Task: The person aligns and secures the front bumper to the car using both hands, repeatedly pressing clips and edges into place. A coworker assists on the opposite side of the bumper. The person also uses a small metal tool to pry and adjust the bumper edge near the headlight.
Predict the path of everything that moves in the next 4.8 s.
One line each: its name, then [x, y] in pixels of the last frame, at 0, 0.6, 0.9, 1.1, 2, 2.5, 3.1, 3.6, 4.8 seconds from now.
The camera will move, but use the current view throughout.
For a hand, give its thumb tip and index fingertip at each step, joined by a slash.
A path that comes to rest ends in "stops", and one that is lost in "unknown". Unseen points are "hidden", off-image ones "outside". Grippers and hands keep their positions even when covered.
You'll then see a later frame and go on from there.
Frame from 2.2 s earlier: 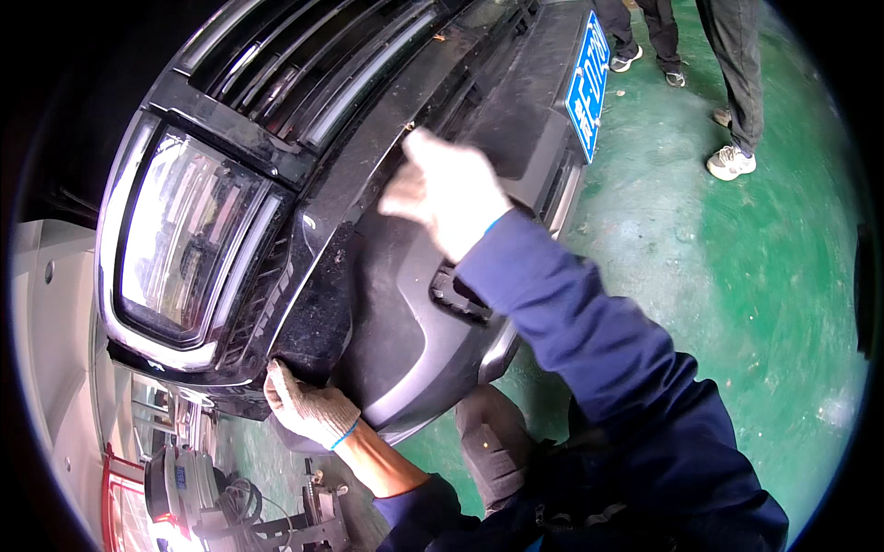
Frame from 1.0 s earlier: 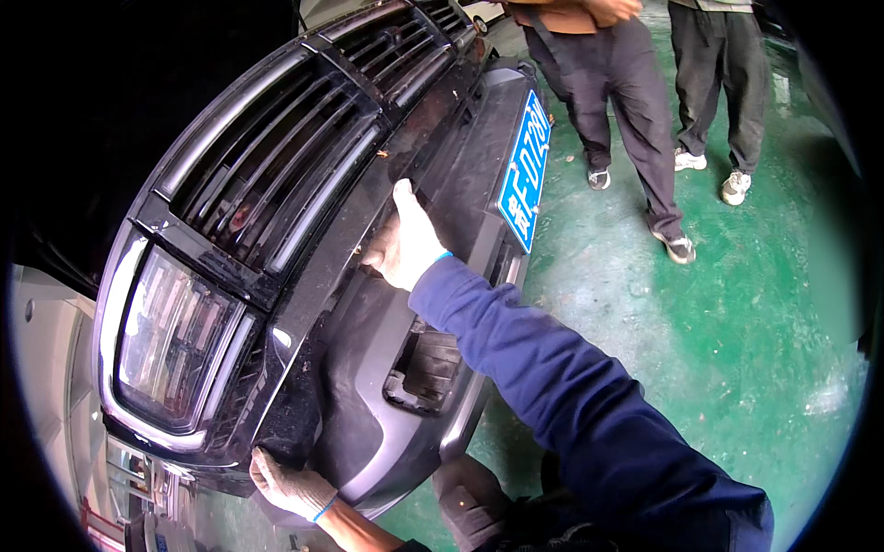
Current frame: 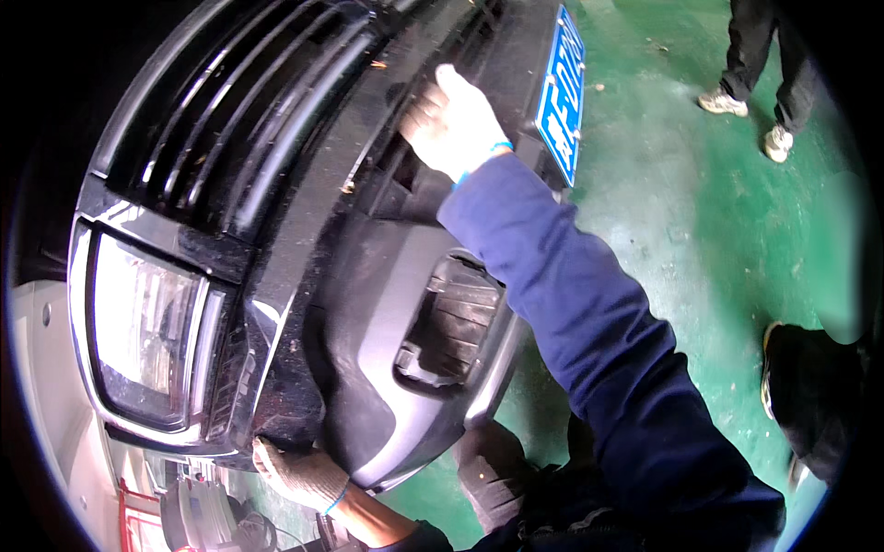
glossy black bumper trim panel: [320, 207] [330, 196] [327, 206] [315, 230] [316, 252] [307, 257] [303, 249] [297, 265] [288, 317]
left hand: [273, 443]/[257, 435] [274, 447]/[259, 438] [271, 445]/[259, 442] [261, 441]/[262, 434] [267, 435]/[272, 437] [265, 434]/[271, 438] [262, 430]/[261, 426] [259, 429]/[265, 430] [269, 419]/[277, 423]
right hand: [439, 62]/[413, 74] [442, 56]/[400, 68] [441, 54]/[403, 65] [447, 49]/[409, 71] [409, 90]/[379, 120] [385, 92]/[367, 112] [351, 172]/[321, 187] [337, 168]/[324, 205] [306, 244]/[298, 255]

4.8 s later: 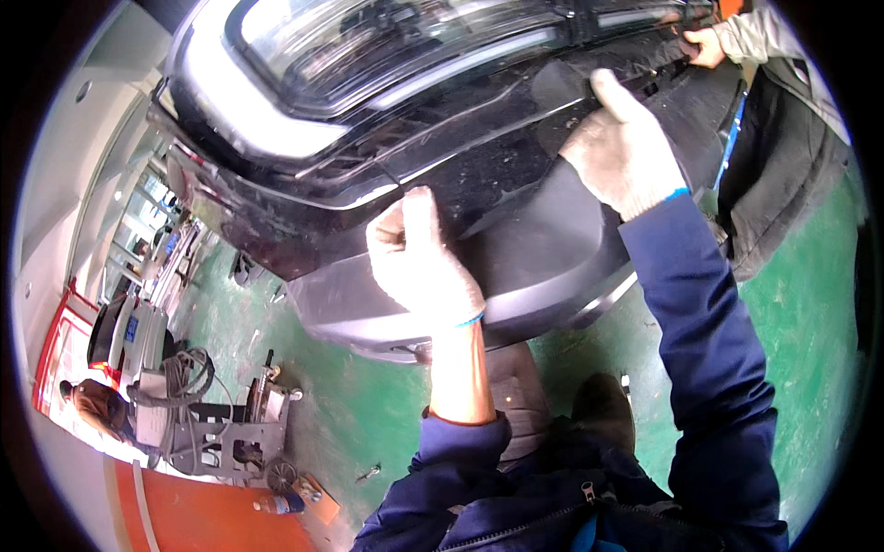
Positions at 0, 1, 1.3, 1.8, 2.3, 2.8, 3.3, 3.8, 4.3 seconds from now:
glossy black bumper trim panel: [559, 103] [570, 96] [548, 86] [549, 70] [544, 82] [573, 95] [571, 88] [572, 89] [564, 111]
left hand: [420, 190]/[416, 204] [407, 194]/[402, 204] [387, 202]/[379, 194] [369, 197]/[361, 189] [392, 205]/[378, 203] [413, 187]/[412, 199] [425, 190]/[426, 198] [433, 203]/[424, 205] [449, 224]/[419, 193]
right hand: [606, 73]/[574, 75] [620, 67]/[567, 67] [625, 75]/[586, 68] [639, 57]/[603, 51] [614, 59]/[573, 61] [621, 55]/[592, 63] [613, 54]/[596, 64] [620, 65]/[603, 65] [732, 298]/[723, 272]

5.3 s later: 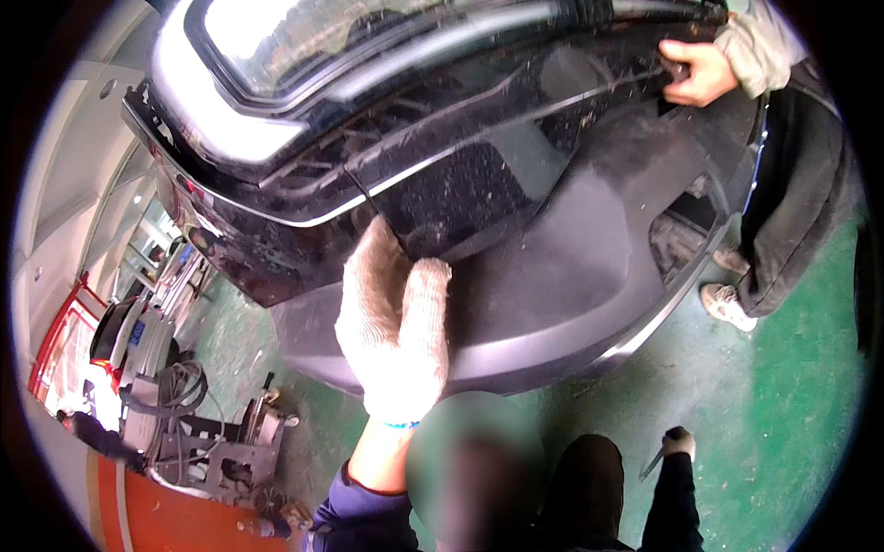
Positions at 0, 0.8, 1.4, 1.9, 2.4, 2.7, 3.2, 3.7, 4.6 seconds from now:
glossy black bumper trim panel: [573, 90] [623, 115] [626, 109] [618, 107] [611, 108] [620, 109] [619, 110] [621, 112] [617, 119]
flat metal pry tool: [655, 461] [764, 220] [643, 90] [614, 74] [608, 86] [611, 88] [618, 108] [617, 116] [623, 90]
left hand: [452, 263]/[404, 219] [502, 270]/[457, 221] [496, 276]/[449, 225] [506, 275]/[451, 227] [503, 275]/[451, 232] [497, 277]/[455, 227] [500, 276]/[458, 230] [497, 272]/[463, 227] [502, 257]/[473, 222]
right hand: [666, 435]/[669, 431] [780, 342]/[773, 294] [742, 228]/[725, 166] [740, 194]/[703, 128] [723, 168]/[684, 109] [725, 223]/[700, 158] [701, 246]/[687, 191] [720, 212]/[693, 155] [701, 156]/[663, 118]

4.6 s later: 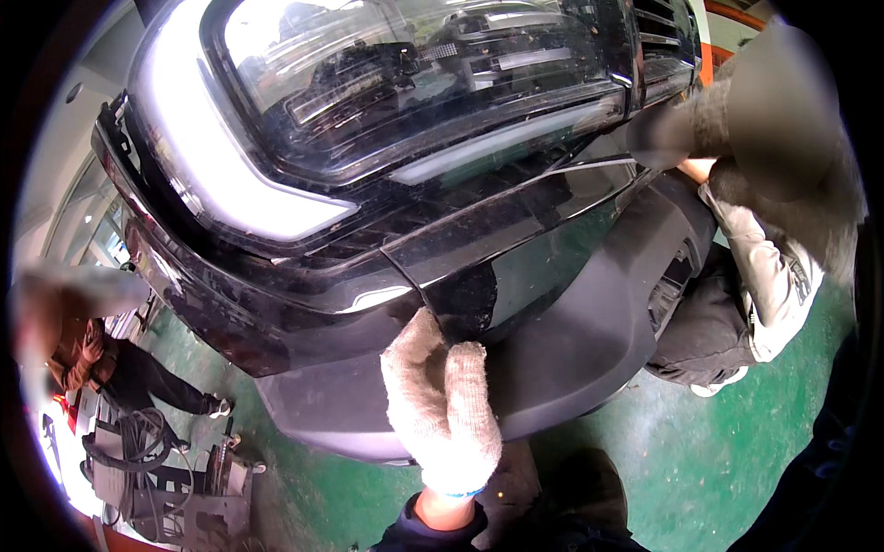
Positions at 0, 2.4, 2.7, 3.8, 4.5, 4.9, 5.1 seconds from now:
glossy black bumper trim panel: [597, 186] [561, 202] [598, 192] [587, 185] [591, 182] [592, 178] [597, 175]
flat metal pry tool: [610, 161] [608, 487] stops
left hand: [468, 351]/[435, 313] [472, 336]/[441, 307] [487, 338]/[455, 301] [456, 317]/[436, 304] [462, 302]/[445, 292] [465, 308]/[436, 294] [468, 311]/[444, 303]
right hand: [693, 248]/[658, 207] [653, 477]/[650, 480] [646, 479]/[657, 473] [564, 238]/[546, 251] [584, 220]/[556, 238] [575, 219]/[552, 244] [573, 227]/[556, 241]

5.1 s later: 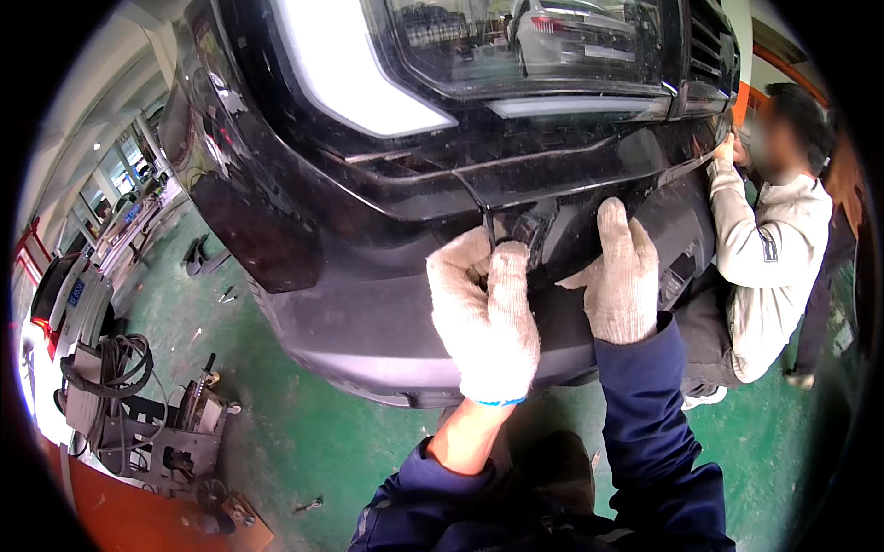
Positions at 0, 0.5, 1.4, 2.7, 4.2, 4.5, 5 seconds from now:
glossy black bumper trim panel: [638, 161] [634, 164] [640, 163] [627, 150] [653, 143] [632, 160] [636, 160]
left hand: [511, 251]/[487, 241] [510, 259]/[489, 233] [505, 273]/[480, 241] [470, 265]/[436, 231] [503, 286]/[466, 247] [503, 287]/[468, 248] [474, 292]/[437, 254]
right hand: [609, 200]/[586, 214] [602, 204]/[580, 200] [599, 207]/[584, 203] [562, 224]/[574, 205] [611, 226]/[628, 166] [634, 181]/[648, 141] [659, 167]/[675, 147]

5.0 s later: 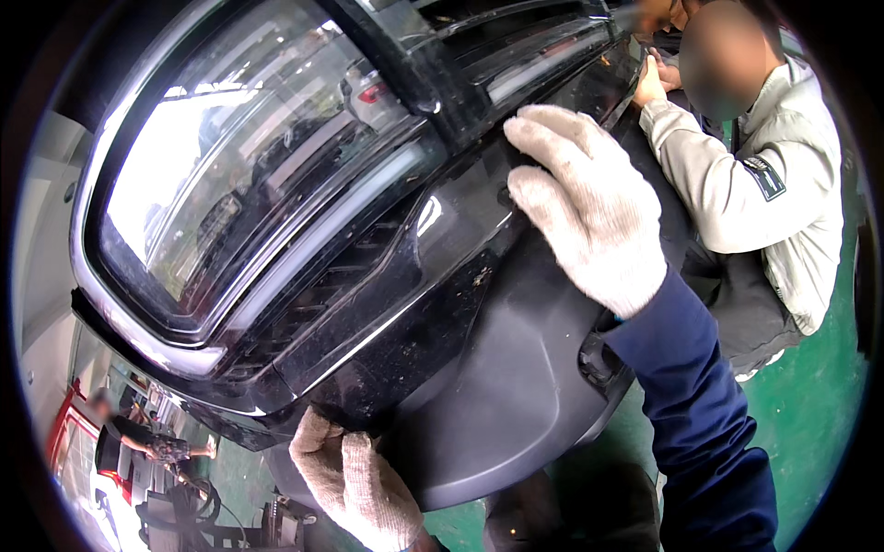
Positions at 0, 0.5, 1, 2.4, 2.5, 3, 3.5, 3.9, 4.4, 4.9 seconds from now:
glossy black bumper trim panel: [477, 200] [489, 189] [498, 183] [410, 224] [407, 228] [429, 229] [418, 241] [408, 249] [401, 247] [422, 233]
left hand: [353, 436]/[317, 406] [354, 426]/[318, 402] [354, 419]/[327, 394] [401, 405]/[366, 374] [407, 407]/[372, 373] [392, 404]/[370, 368] [379, 406]/[372, 369] [387, 411]/[371, 369] [389, 429]/[355, 397] [405, 392]/[384, 377]
right hand: [520, 185]/[527, 139] [557, 124]/[553, 103] [587, 208]/[600, 141] [398, 322]/[349, 283] [398, 318]/[351, 281] [424, 318]/[371, 283] [458, 355]/[388, 304] [436, 359]/[356, 323] [434, 362]/[353, 323] [442, 348]/[346, 307]

